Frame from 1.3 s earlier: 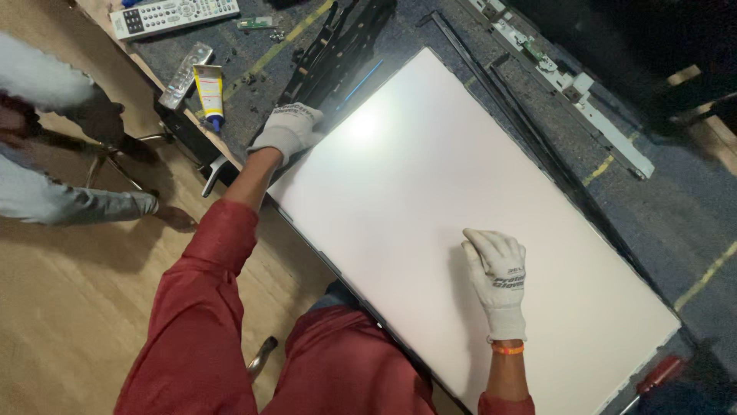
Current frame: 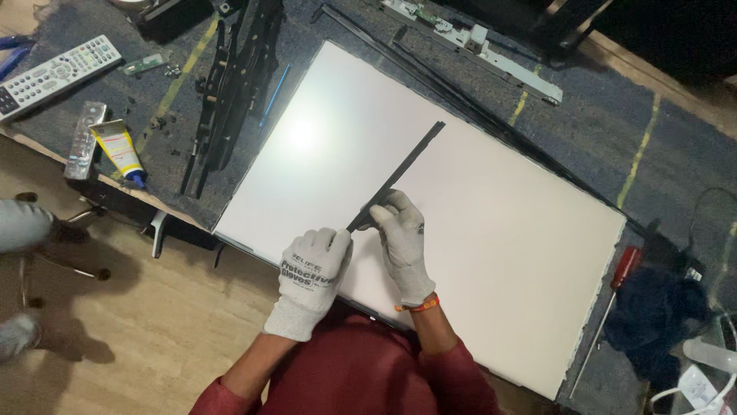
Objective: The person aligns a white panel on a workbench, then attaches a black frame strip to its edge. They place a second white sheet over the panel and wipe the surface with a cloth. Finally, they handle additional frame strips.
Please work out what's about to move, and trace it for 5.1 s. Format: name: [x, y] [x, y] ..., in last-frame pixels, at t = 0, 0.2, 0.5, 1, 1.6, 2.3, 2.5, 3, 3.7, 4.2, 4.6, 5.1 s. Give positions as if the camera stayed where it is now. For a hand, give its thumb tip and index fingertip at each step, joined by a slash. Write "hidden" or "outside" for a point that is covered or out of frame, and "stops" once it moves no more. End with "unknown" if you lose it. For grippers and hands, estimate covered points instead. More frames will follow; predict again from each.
short black plastic strip: [391, 181] [387, 180] [385, 180] [417, 187] [423, 193] [415, 203] [408, 192] [253, 106] [250, 138] [258, 145] stops
left hand: [347, 247]/[342, 245] [349, 249]/[343, 245] [351, 251]/[344, 248] [295, 240]/[306, 240] [325, 239]/[335, 229] [326, 242]/[331, 229] [313, 240]/[314, 229] [188, 202]/[186, 196] [206, 187]/[205, 184] [202, 194]/[191, 191] [226, 234]/[223, 228] [247, 228]/[247, 221]
right hand: [376, 207]/[371, 198] [376, 208]/[369, 199] [375, 208]/[369, 200] [435, 177]/[428, 169] [466, 180]/[462, 175] [452, 185]/[457, 176] [431, 184]/[433, 165] [359, 167]/[350, 155] [372, 190]/[362, 183] [450, 113]/[453, 105] [455, 107]/[462, 93] [462, 100]/[469, 94]

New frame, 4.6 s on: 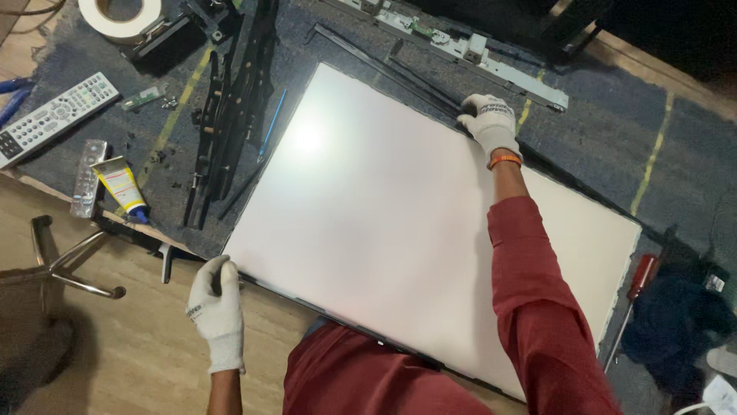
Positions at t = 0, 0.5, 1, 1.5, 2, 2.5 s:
long black frame strip with angled ends: [476, 128] [481, 126] [537, 52] [397, 231] [389, 284] [405, 333]
left hand: [228, 265]/[226, 257] [249, 259]/[249, 250] [276, 247]/[277, 237] [323, 222]/[337, 199] [306, 252]/[333, 245] [338, 295]/[349, 286]
right hand: [456, 118]/[463, 103] [463, 111]/[470, 103] [533, 43]/[527, 27] [439, 232]/[433, 214] [422, 299]/[426, 274] [435, 343]/[437, 318]

